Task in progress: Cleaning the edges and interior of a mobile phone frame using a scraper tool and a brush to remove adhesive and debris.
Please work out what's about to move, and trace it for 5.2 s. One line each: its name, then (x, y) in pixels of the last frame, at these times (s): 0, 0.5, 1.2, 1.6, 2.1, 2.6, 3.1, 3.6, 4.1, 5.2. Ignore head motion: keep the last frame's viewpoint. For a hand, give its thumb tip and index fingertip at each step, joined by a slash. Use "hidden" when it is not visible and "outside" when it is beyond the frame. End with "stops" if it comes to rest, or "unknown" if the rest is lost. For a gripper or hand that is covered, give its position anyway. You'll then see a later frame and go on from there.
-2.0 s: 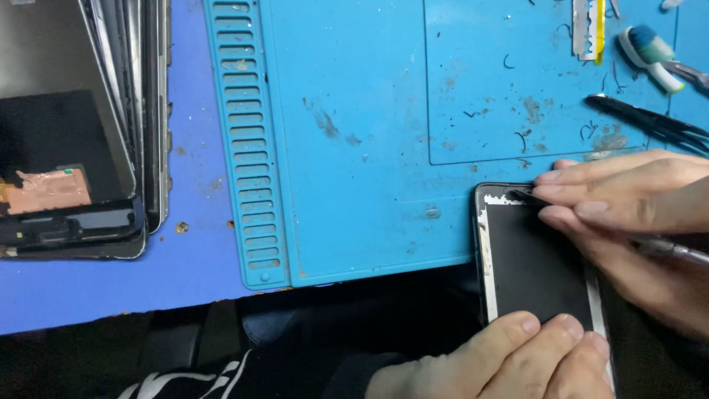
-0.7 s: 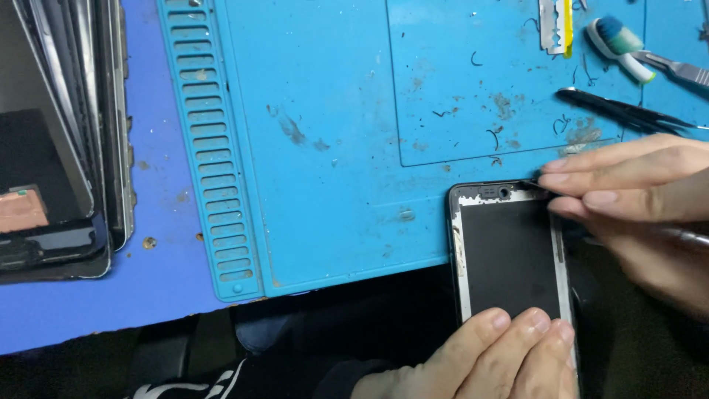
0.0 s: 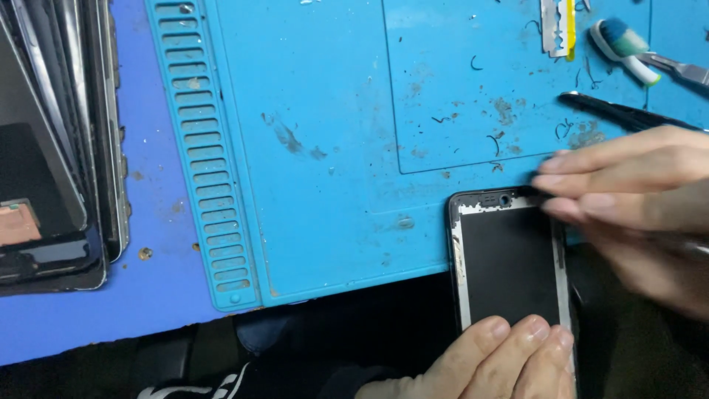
black and silver phone frame: (514, 306) (510, 306) (522, 308) (585, 357) (514, 292) (473, 296) (456, 295) (455, 297) (466, 290) (473, 276)
metal scraper tool: (648, 231) (646, 241) (663, 255) (668, 270) (628, 224) (513, 246) (496, 245) (496, 245) (543, 240) (560, 250)
left hand: (569, 341)/(565, 336) (570, 349)/(565, 335) (604, 381)/(629, 377) (545, 369)/(592, 368) (498, 353)/(503, 324) (465, 322)/(466, 320) (459, 325)/(463, 309) (456, 323)/(464, 314) (468, 329)/(469, 312) (461, 315)/(467, 311)
right hand: (565, 219)/(593, 201) (576, 227)/(610, 221) (581, 217)/(618, 222) (572, 259)/(597, 244) (554, 232)/(560, 217) (459, 257)/(457, 237) (437, 267)/(438, 255) (429, 253)/(445, 251) (474, 227)/(476, 228) (479, 239)/(504, 241)

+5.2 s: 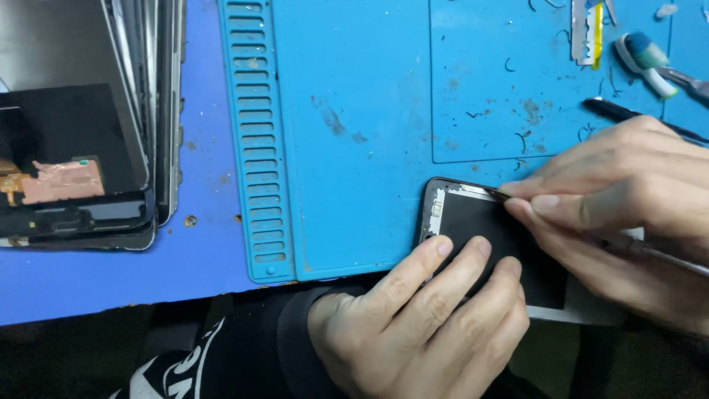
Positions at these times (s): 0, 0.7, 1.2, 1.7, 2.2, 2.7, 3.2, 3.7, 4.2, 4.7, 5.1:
black and silver phone frame: (526, 253) (531, 262) (529, 262) (531, 263) (546, 271) (540, 282) (533, 282) (524, 280) (525, 282) (520, 278) (512, 287)
metal scraper tool: (604, 238) (621, 245) (616, 244) (633, 246) (667, 256) (704, 279) (682, 269) outside outside outside outside
left hand: (512, 289)/(517, 287) (520, 292)/(521, 296) (522, 293)/(525, 298) (520, 298)/(523, 299) (516, 297)/(530, 310) (497, 319)/(510, 319) (495, 327)/(517, 322) (482, 330)/(505, 323) (490, 323)/(507, 322) (482, 329)/(499, 322) (487, 384)/(501, 352)
right hand: (518, 226)/(548, 227) (541, 237)/(569, 227) (532, 234)/(567, 235) (548, 233)/(583, 222) (579, 241)/(610, 232) (637, 252)/(624, 261) (589, 254)/(618, 253) (631, 259)/(631, 261) (633, 267)/(654, 271) (626, 253)/(636, 254) (630, 250)/(619, 238)

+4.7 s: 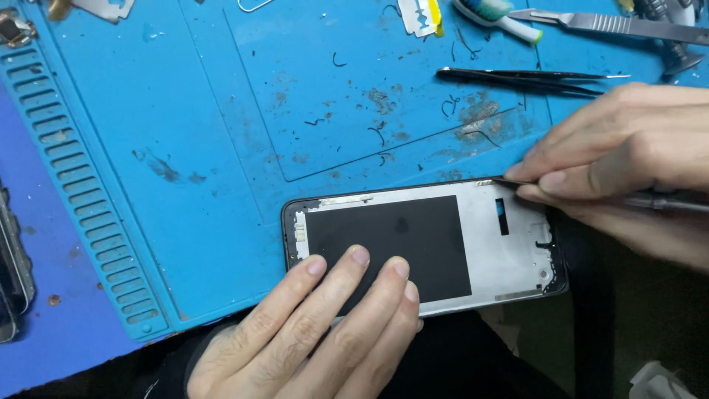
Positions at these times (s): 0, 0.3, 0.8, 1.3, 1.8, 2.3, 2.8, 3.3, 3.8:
black and silver phone frame: (424, 250) (426, 259) (424, 297) (490, 305) (480, 295) (479, 292) (473, 290) (468, 287) (475, 288)
metal scraper tool: (616, 197) (629, 193) (588, 192) (542, 210) (526, 214) (527, 210) (533, 211) (600, 145) (517, 218)
left hand: (398, 306)/(409, 297) (419, 354)/(420, 323) (371, 326)/(395, 311) (466, 361)/(487, 353) (468, 337)/(476, 336) (464, 330)/(475, 333) (461, 328)/(470, 331) (447, 328)/(458, 324) (460, 329)/(470, 323)
right hand: (541, 196)/(548, 196) (557, 189)/(545, 180) (515, 202)/(518, 193) (472, 227)/(479, 219) (462, 221)/(474, 219) (459, 208)/(496, 208) (464, 200)/(497, 193) (565, 149)/(554, 141) (460, 230)/(462, 224)

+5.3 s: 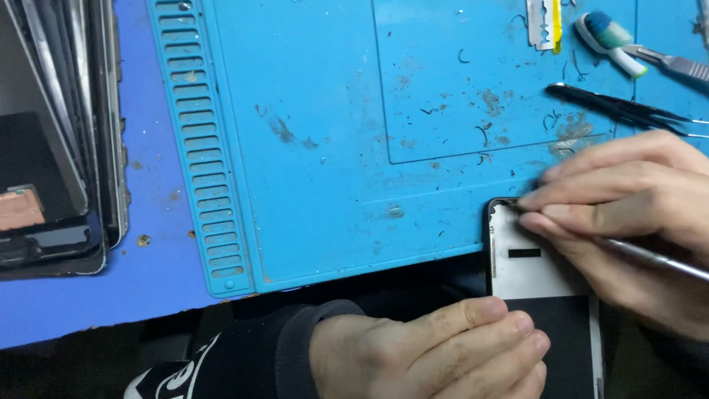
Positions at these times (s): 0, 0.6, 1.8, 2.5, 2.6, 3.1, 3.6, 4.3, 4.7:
black and silver phone frame: (547, 315) (544, 314) (554, 303) (625, 351) (610, 349) (580, 331) (550, 334) (528, 329) (527, 326)
metal scraper tool: (615, 244) (620, 244) (691, 236) (687, 236) (708, 212) (656, 189) (661, 218) (627, 241) (629, 243)
left hand: (520, 352)/(539, 354) (526, 350)/(539, 358) (530, 365)/(545, 360) (536, 311)/(546, 314) (532, 314)/(546, 318) (509, 306)/(513, 311) (485, 299)/(493, 299) (468, 306)/(484, 287) (469, 306)/(483, 287)
right hand: (526, 225)/(546, 222) (527, 225)/(560, 228) (602, 204)/(625, 209) (576, 222)/(607, 209) (595, 199)/(619, 191) (597, 187)/(571, 183) (618, 219)/(624, 190) (550, 234)/(601, 218) (551, 230)/(608, 201)

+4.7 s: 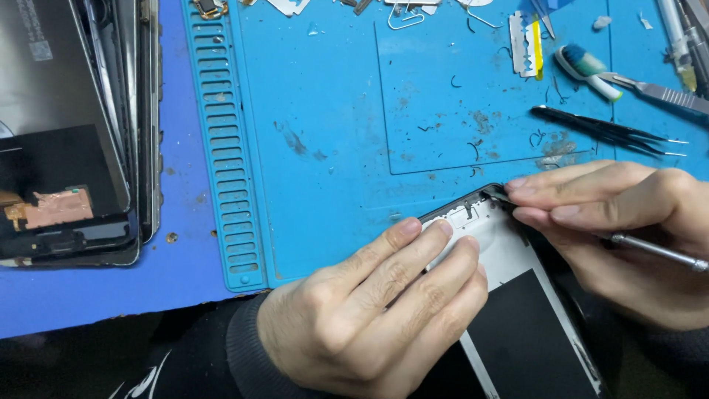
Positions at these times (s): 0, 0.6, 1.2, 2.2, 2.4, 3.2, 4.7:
black and silver phone frame: (514, 299) (508, 292) (516, 291) (517, 250) (512, 253) (512, 257) (500, 248)
metal scraper tool: (604, 234) (609, 244) (640, 225) (581, 250) (573, 248) (550, 241) (551, 227)
left hand: (463, 286)/(474, 268) (461, 285)/(474, 263) (471, 282)/(478, 269) (505, 285)/(504, 299) (495, 281)/(500, 280) (504, 297)/(504, 278) (501, 289)/(498, 274)
right hand: (537, 227)/(582, 197) (538, 208)/(604, 202) (602, 217)/(606, 195) (530, 255)/(558, 233) (519, 257)/(533, 234) (489, 250)/(517, 227) (493, 224)/(521, 212)

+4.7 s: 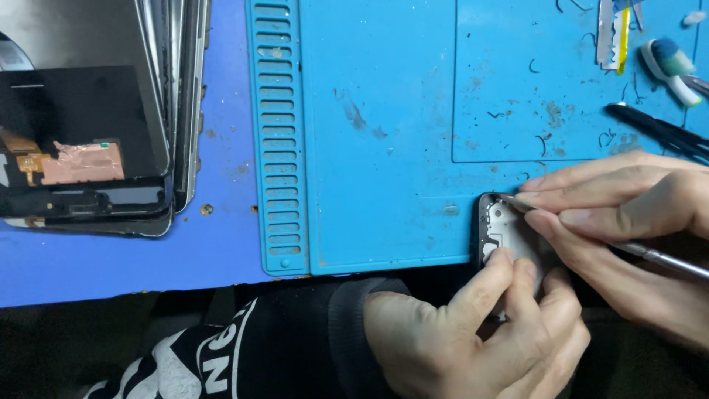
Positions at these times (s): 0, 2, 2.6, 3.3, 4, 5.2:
black and silver phone frame: (572, 260) (604, 294) (597, 272) (594, 268) (589, 264) (589, 273)
metal scraper tool: (620, 244) outside (665, 218) (637, 246) (649, 242) (617, 248)
left hand: (568, 305)/(565, 288) (590, 336)/(594, 326) (571, 320)/(578, 303) (570, 314)/(582, 300) (568, 316)/(573, 296) (565, 315)/(573, 299)
right hand: (548, 232)/(588, 224) outside/(675, 149) (586, 214)/(596, 208) (565, 234)/(580, 223) (563, 224)/(585, 219) (580, 257)/(564, 243)

